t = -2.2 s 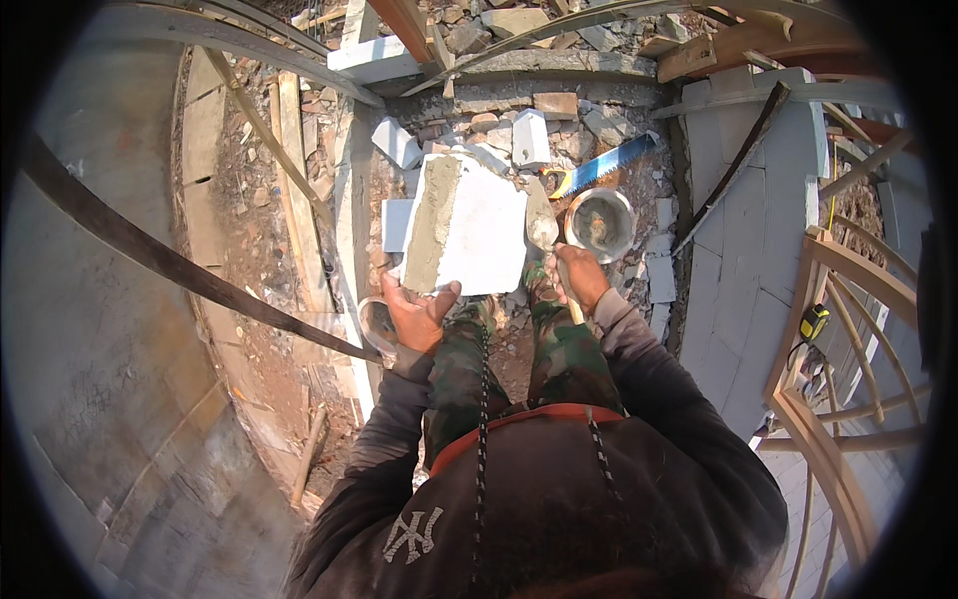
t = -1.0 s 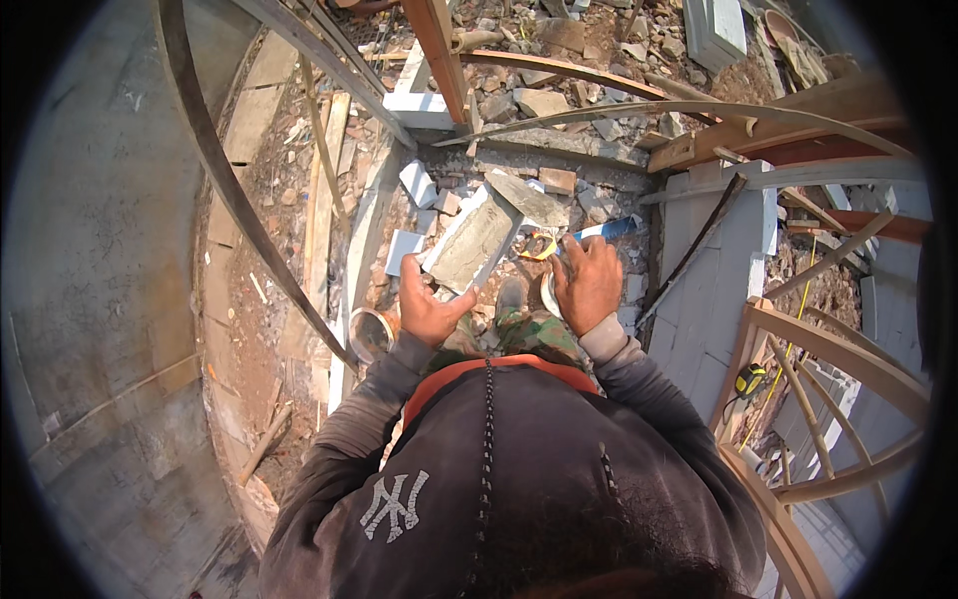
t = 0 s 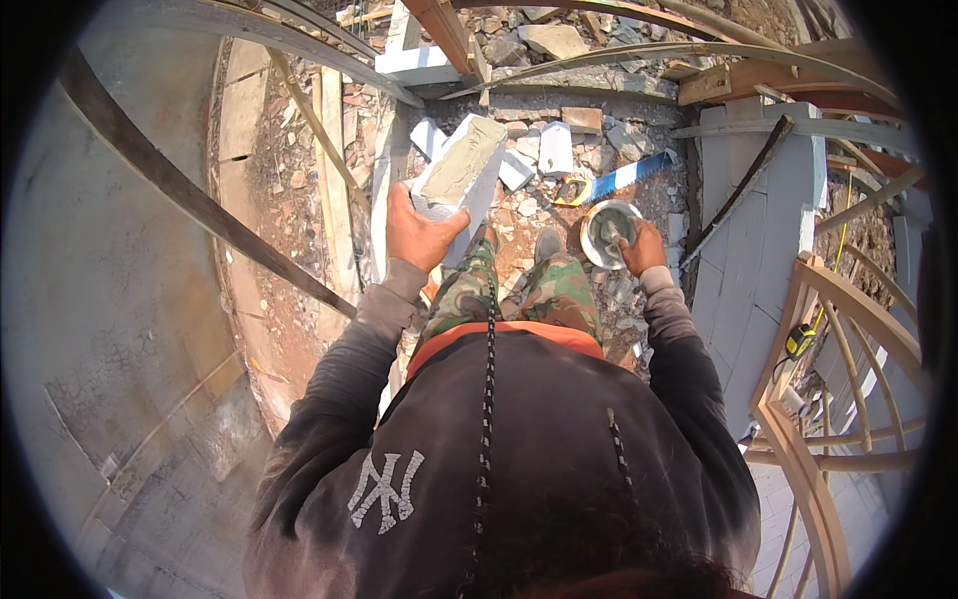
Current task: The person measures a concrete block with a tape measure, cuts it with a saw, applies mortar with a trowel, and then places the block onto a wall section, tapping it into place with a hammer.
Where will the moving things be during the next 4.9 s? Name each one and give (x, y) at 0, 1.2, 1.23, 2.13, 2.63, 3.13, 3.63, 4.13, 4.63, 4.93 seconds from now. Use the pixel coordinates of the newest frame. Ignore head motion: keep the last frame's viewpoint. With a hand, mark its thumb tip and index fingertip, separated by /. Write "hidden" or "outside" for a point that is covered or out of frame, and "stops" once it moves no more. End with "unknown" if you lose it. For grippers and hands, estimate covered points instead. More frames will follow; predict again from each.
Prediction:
white concrete block: (461, 177) (598, 210) (595, 208) (414, 37) (400, 2) (411, 11) (415, 22) (419, 39) (418, 48) (417, 49)
left hand: (462, 209)/(422, 190) (550, 257)/(523, 190) (546, 254)/(521, 189) (400, 216)/(375, 208) (442, 289)/(428, 293) (451, 289)/(438, 296) (469, 292)/(458, 294) (465, 295)/(453, 295) (455, 293)/(446, 292) (440, 286)/(439, 277)
right hand: (619, 246)/(631, 228) (650, 269)/(641, 159) (644, 263)/(631, 152) (391, 37)/(416, 22) (384, 7)/outside (396, 14)/outside (407, 26)/(405, 2) (414, 44)/(407, 13) stops

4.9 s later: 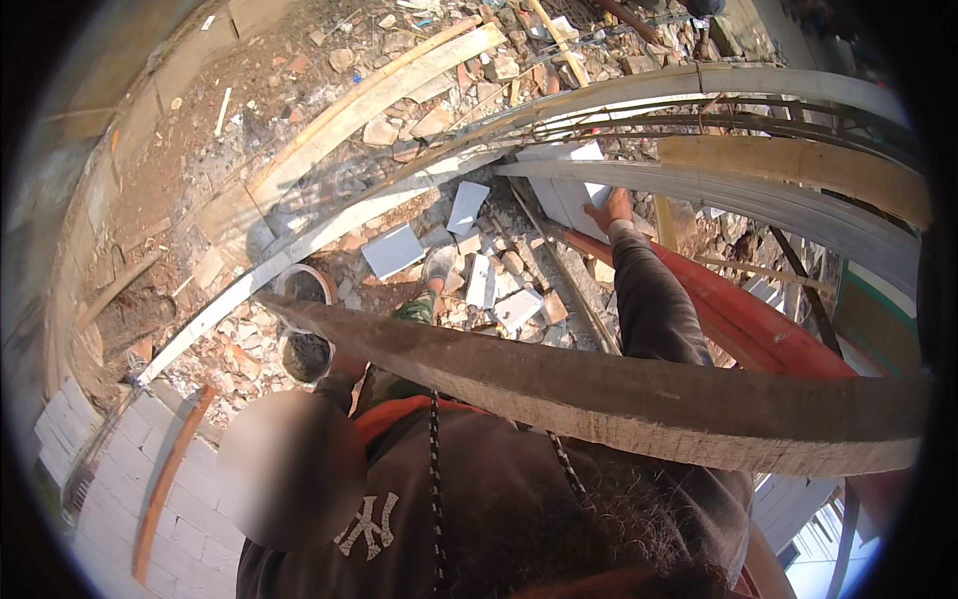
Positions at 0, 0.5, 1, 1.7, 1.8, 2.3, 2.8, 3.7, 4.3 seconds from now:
white concrete block: (578, 187) (579, 189) (580, 189) (576, 184) (589, 204) stops
left hand: (367, 344)/(368, 329) (367, 342)/(370, 330) (374, 344)/(372, 331) (410, 325)/(396, 305) (435, 312)/(421, 289) (565, 243)/(590, 215) (574, 198)/(615, 179) (582, 192)/(612, 177) (585, 209)/(622, 190)
right hand: (585, 207)/(617, 179) (587, 210)/(617, 179) (587, 211)/(616, 181) (576, 215)/(608, 183) (562, 234)/(588, 206) (505, 408)/(515, 406) (471, 413)/(469, 415) (416, 403)/(420, 403) (436, 398)/(440, 398)

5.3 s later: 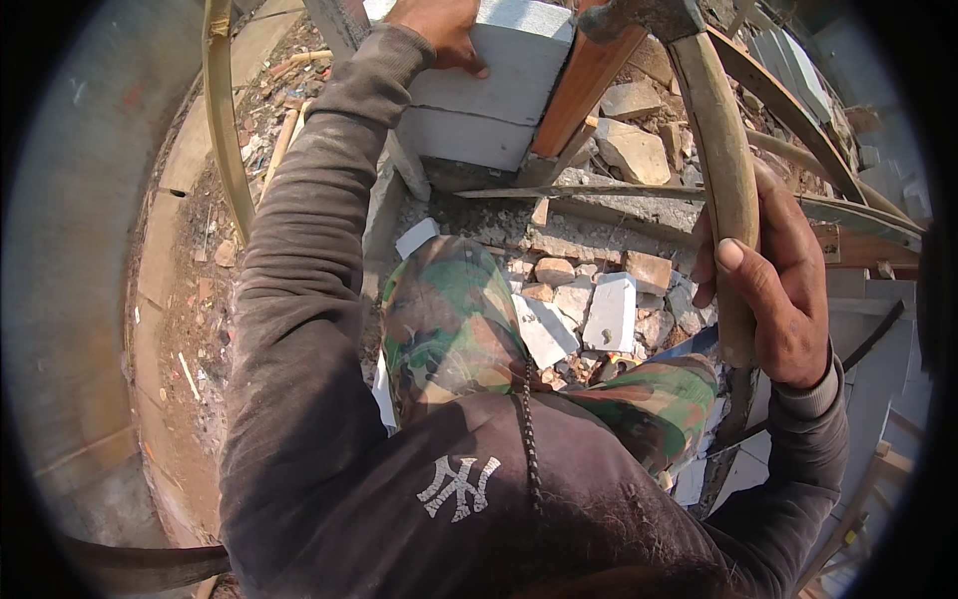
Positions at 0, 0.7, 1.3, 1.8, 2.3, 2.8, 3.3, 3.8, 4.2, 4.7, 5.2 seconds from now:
wooden-handled hammer: (711, 127) (639, 40) (595, 41) (609, 12) (612, 29) outside outside outside (661, 20) (672, 39) (618, 56)
left hand: (481, 64)/(486, 2) (489, 63)/(482, 2) (485, 69)/(481, 3) (484, 67)/outside (490, 69)/(480, 0) (534, 65)/(515, 7) (537, 75)/(521, 18) (536, 73)/(523, 24) (511, 67)/(513, 6) (499, 67)/outside (499, 72)/outside
right hand: (734, 234)/(720, 177) (656, 100)/(658, 42) (637, 118)/(631, 55) (652, 117)/(636, 41) (660, 111)/(645, 40) (552, 1)/outside (535, 6)/outside (544, 14)/outside (681, 68)/(667, 1) (703, 119)/(697, 52) (683, 131)/(678, 76)

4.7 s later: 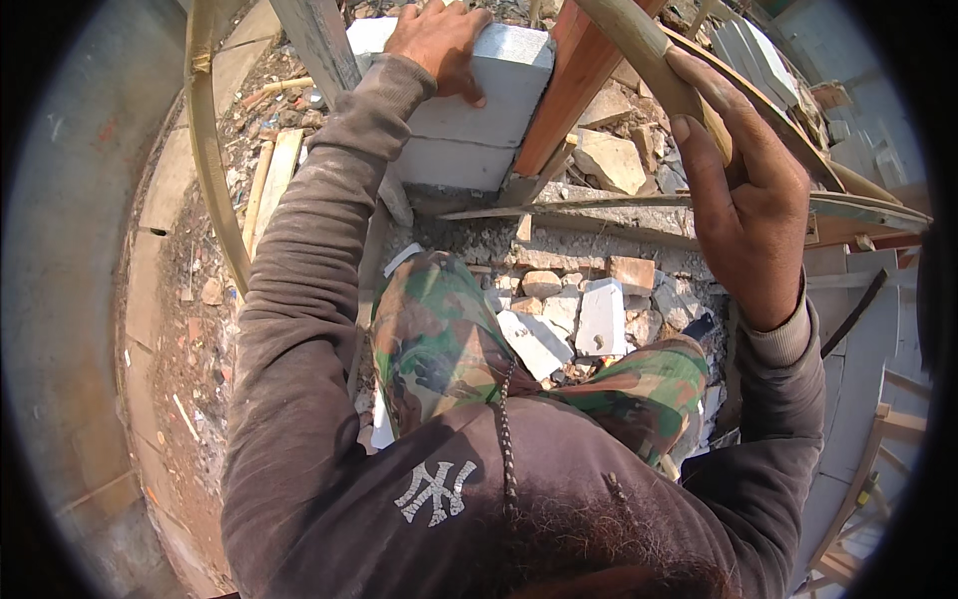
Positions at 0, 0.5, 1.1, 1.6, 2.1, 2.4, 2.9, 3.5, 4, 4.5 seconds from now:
mortar trowel: hidden hidden hidden (705, 441) (665, 436) (652, 434) (606, 370) (473, 211) (434, 185) (489, 201)
wooden-handled hammer: (644, 52) (591, 73) (595, 82) (677, 317) (653, 331) stops
left hand: (478, 91)/(490, 10) (478, 96)/(494, 9) (474, 99)/(493, 15) (470, 78)/(480, 17) outside outside (445, 17)/(449, 12) (453, 35)/(452, 30) (476, 24)/(468, 29) (476, 26)/(464, 32)
right hand: (683, 137)/(676, 75) (664, 148)/(657, 96) (654, 154)/(646, 104) (730, 350)/(729, 330) (691, 356)/(688, 358) (666, 445)/(673, 446) (720, 474)/(720, 481) (504, 243)/(512, 225) (457, 210)/(469, 193) (499, 230)/(517, 218)

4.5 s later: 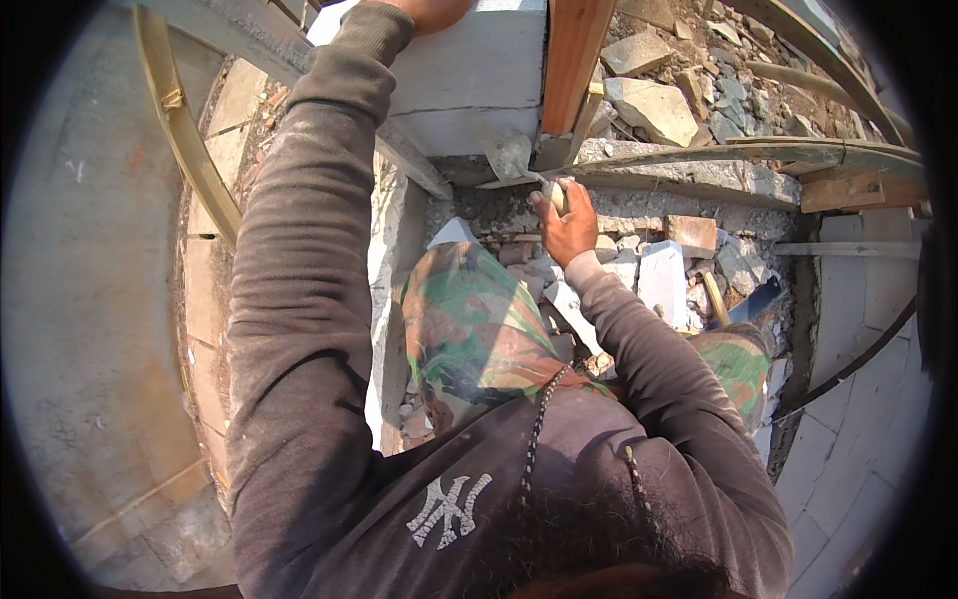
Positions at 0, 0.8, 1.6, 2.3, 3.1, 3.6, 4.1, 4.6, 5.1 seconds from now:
mortar trowel: (521, 168) (539, 195) (524, 169) (530, 110) (507, 47) (790, 417) (732, 430) hidden hidden
left hand: outside outside outside outside outside outside outside (429, 156)/(422, 173) (555, 270)/(545, 269)
right hand: (537, 198)/(556, 183) (534, 239)/(550, 236) (514, 196)/(516, 205) (521, 198)/(527, 170) (474, 92)/(479, 92) (761, 477)/(776, 450) (774, 388)/(775, 384) (758, 185)/(756, 178) (748, 180)/(747, 171)

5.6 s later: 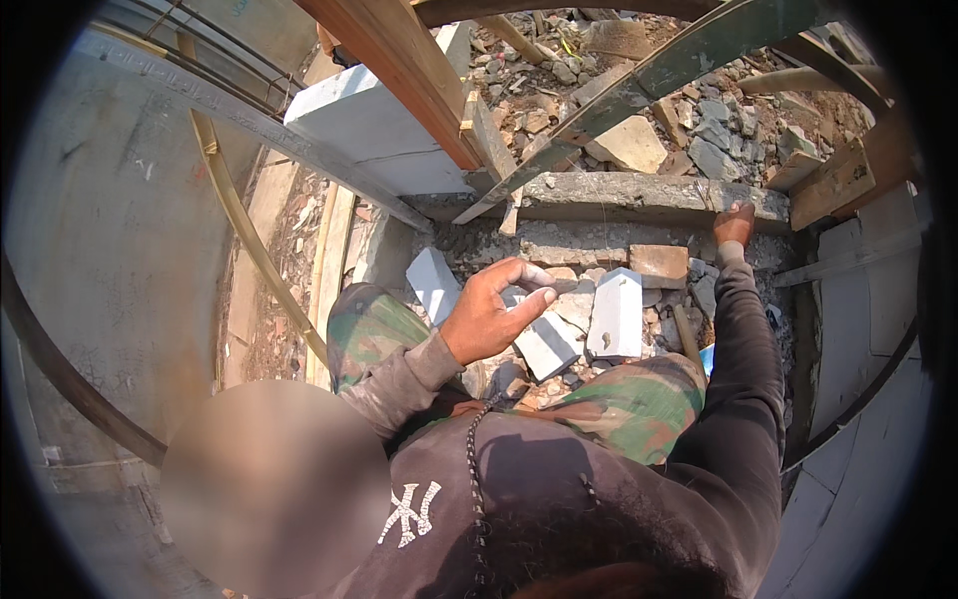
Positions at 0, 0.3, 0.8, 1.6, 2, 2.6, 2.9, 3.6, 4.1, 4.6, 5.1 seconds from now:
wooden-handled hammer: (684, 329) (685, 332) (686, 336) (680, 290) (270, 51) (257, 60) (270, 89) (251, 89) (262, 89) (263, 98) (236, 77)
small metal nail: hidden (604, 261) (351, 146) (297, 93) (291, 103) (282, 105) (279, 107) stops
left hand: (549, 296)/(547, 281) (602, 275)/(602, 259) (370, 137)/(376, 129) (385, 58)/(387, 62) (381, 58)/(380, 63) (382, 62)/(376, 70) (380, 63)/(375, 70) (382, 68)/(378, 69) (364, 70)/(370, 71) (371, 71)/(378, 67) (374, 73)/(378, 70)
right hand: (727, 206)/(729, 204) (625, 260)/(623, 255) (682, 319)/(695, 311) (700, 363)/(710, 313) (334, 121)/(348, 19) (342, 56)/(308, 27) (337, 78)/(310, 52) (315, 71)/(297, 48) (331, 77)/(302, 52) (321, 79)/(290, 59) (301, 73)/(270, 51)

